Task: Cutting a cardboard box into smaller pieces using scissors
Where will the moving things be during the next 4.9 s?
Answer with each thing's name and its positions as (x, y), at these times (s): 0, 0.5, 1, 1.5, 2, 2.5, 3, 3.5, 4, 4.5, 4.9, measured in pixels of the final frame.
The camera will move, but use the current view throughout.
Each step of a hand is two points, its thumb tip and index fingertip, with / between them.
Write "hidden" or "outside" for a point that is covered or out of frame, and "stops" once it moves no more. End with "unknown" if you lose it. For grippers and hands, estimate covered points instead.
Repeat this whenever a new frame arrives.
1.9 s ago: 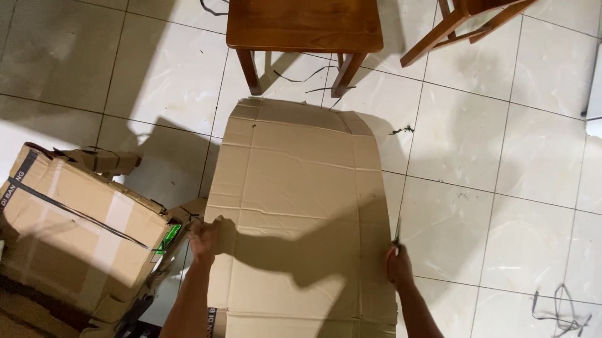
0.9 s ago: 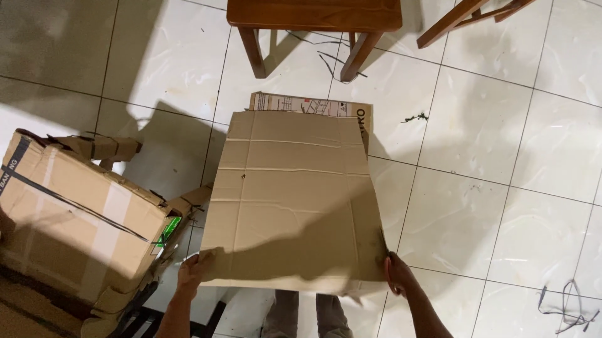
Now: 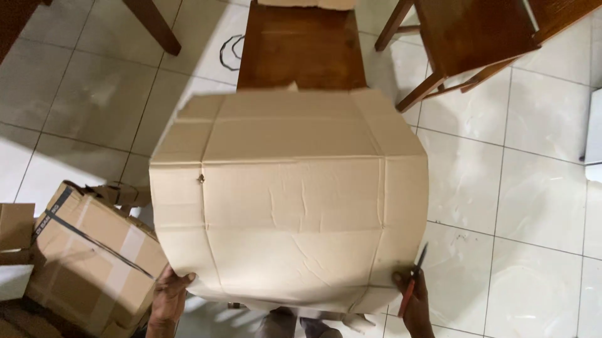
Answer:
large flattened brown cardboard sheet: (292, 221) (301, 169) (303, 150) (304, 131) (302, 112) (303, 104) (304, 103) (302, 111) (303, 129) (317, 154) (319, 177)
orange-handled scissors: (413, 278) (394, 207) (394, 187) (391, 155) (377, 164) (375, 141) (376, 120) (378, 124) (381, 144) (393, 202) (398, 241)
left hand: (195, 274)/(189, 252) (217, 199)/(214, 199) (224, 179)/(218, 176) (251, 143)/(241, 124) (338, 120)/(330, 91) (336, 126)/(333, 91) (338, 123)/(337, 93) (340, 127)/(333, 96) (351, 172)/(338, 154) (361, 215)/(338, 197) (325, 250)/(295, 254)
right hand: (397, 278)/(405, 268) (385, 207)/(392, 201) (384, 185)/(394, 182) (383, 158)/(383, 157) (372, 164)/(374, 164) (367, 137)/(370, 139) (366, 118)/(373, 115) (365, 123)/(373, 125) (366, 144)/(374, 148) (381, 202)/(386, 202) (385, 237)/(391, 236)

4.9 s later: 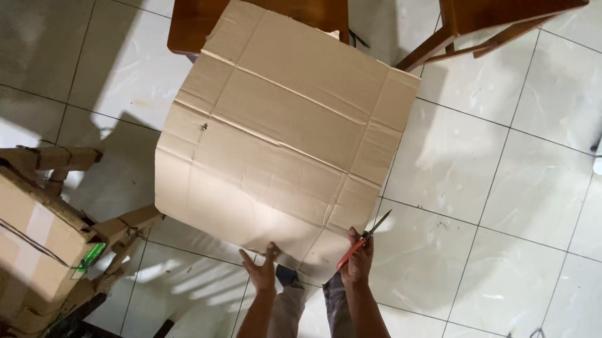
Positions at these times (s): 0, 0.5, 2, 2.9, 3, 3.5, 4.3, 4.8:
large flattened brown cardboard sheet: (277, 155) (239, 176) (278, 159) (296, 178) (297, 183) (296, 191) (290, 202) (293, 186)
orange-handled scissors: (364, 238) (331, 241) (346, 253) (340, 260) (337, 261) (338, 267) (331, 272) (331, 266)
left hand: (275, 245)/(241, 245) (306, 265)/(323, 274) (336, 243)/(335, 258) (331, 235)/(326, 224) (331, 237)/(326, 226) (328, 237)/(327, 238) (322, 244)/(322, 250) (321, 240)/(322, 246)
right hand: (350, 233)/(357, 231) (317, 236)/(330, 227) (336, 254)/(338, 248) (345, 268)/(336, 254) (343, 268)/(333, 259) (336, 271)/(331, 271) (325, 276)/(324, 279) (324, 268)/(319, 268)

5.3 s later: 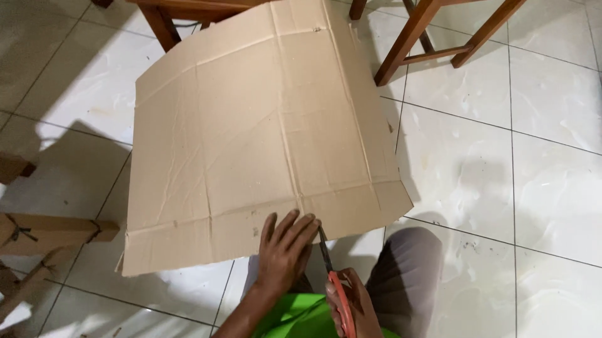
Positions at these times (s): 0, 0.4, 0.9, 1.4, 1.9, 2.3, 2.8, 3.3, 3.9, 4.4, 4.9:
large flattened brown cardboard sheet: (262, 139) (264, 142) (266, 141) (261, 140) (260, 141) (260, 140) (255, 138) (254, 138) (253, 139) (254, 140) (250, 136)
orange-handled scissors: (332, 272) (331, 276) (333, 264) (333, 267) (332, 260) (334, 258) (330, 257) (331, 256) (336, 276) (336, 267) (333, 246)
left hand: (309, 242)/(316, 225) (307, 242)/(315, 225) (316, 237)/(319, 234) (316, 239)/(320, 235) (318, 241)/(322, 235) (302, 247)/(310, 254) (307, 225)/(316, 248) (309, 224)/(317, 244) (304, 223)/(310, 236) (305, 222)/(313, 235) (310, 220)/(314, 245)
right hand: (331, 283)/(330, 284) (333, 295)/(330, 275) (340, 279)/(331, 274) (334, 280)/(329, 280) (329, 272)/(330, 278) (335, 273)/(333, 270) (331, 272)/(330, 269) (328, 269)/(329, 271) (338, 293)/(334, 283) (339, 282)/(335, 282) (330, 258)/(329, 259)

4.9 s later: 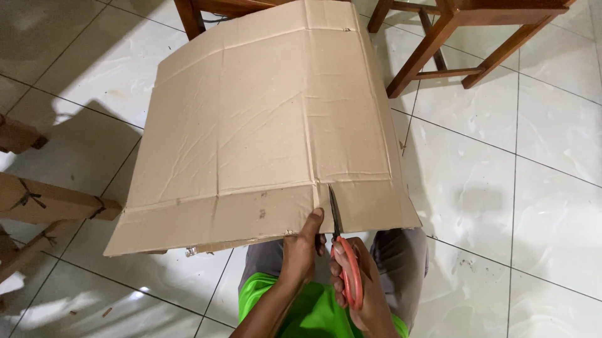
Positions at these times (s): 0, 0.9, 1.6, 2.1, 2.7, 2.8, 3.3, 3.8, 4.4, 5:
orange-handled scissors: (339, 238) (339, 233) (359, 256) (347, 239) (329, 228) (329, 229) (327, 223) (324, 230) (322, 229) (320, 222)
left hand: (319, 212)/(320, 236) (318, 210)/(318, 234) (315, 213)/(317, 215) (315, 212)/(319, 216) (311, 215)/(320, 226) (311, 216)/(316, 222) (311, 219)/(315, 224) (307, 226)/(316, 221) (304, 229)/(314, 229) (301, 227)/(302, 220)
right hand: (335, 249)/(333, 251) (334, 244)/(336, 246) (358, 267)/(353, 263) (352, 248)/(344, 256) (324, 239)/(327, 241) (324, 239)/(326, 242) (324, 234)/(325, 231) (322, 242)/(323, 236) (315, 239)/(316, 241) (316, 231)/(319, 225)

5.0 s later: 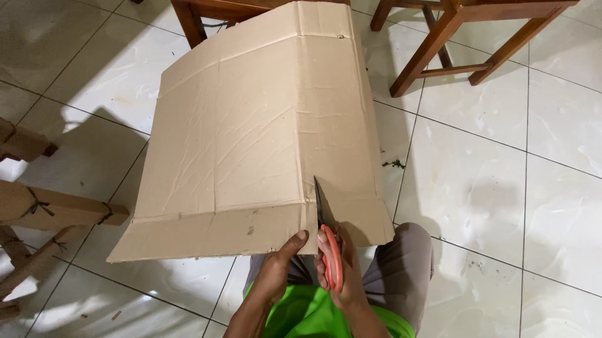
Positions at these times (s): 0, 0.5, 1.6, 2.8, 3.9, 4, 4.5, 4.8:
large flattened brown cardboard sheet: (263, 131) (266, 132) (265, 131) (266, 137) (273, 135) stops
orange-handled scissors: (323, 227) (323, 227) (325, 221) (319, 226) (336, 210) (336, 212) (335, 217) (341, 207)
left hand: (304, 234)/(305, 225) (305, 233)/(319, 233) (307, 240)/(316, 231) (298, 236)/(308, 242) (279, 241)/(309, 210) (282, 243)/(309, 211) (282, 250)/(310, 214) (280, 249)/(310, 212)
right hand: (319, 237)/(322, 231) (317, 233)/(323, 240) (319, 229)/(326, 233) (318, 248)/(312, 244) (340, 225)/(333, 214) (337, 227)/(332, 221) (336, 230)/(331, 221) (344, 212)/(340, 234)

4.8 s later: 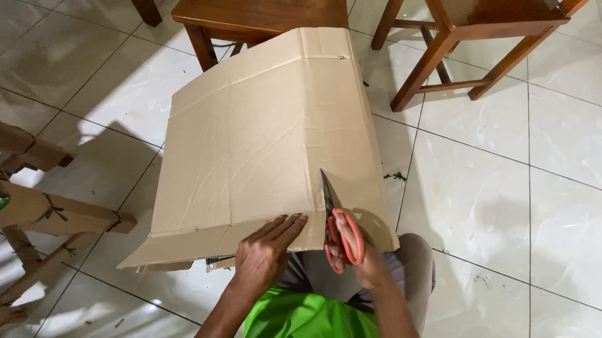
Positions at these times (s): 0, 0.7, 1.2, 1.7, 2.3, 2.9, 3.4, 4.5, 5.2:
large flattened brown cardboard sheet: (273, 146) (269, 149) (269, 152) (268, 154) (267, 151) (269, 148) (259, 151) (263, 158) (258, 159)
left hand: (276, 254)/(305, 218) (275, 255)/(301, 222) (288, 261)/(305, 234) (295, 233)/(307, 230) (302, 258)/(303, 240) (298, 241)/(303, 230) (295, 239)/(298, 236) (292, 250)/(302, 245) (285, 240)/(295, 234)
right hand: (336, 217)/(334, 239) (325, 233)/(329, 249) (331, 227)/(330, 233) (339, 228)/(329, 217) (333, 240)/(338, 209) (321, 214)/(327, 239) (325, 210)/(314, 214) (323, 222)/(322, 247) (326, 213)/(317, 229)

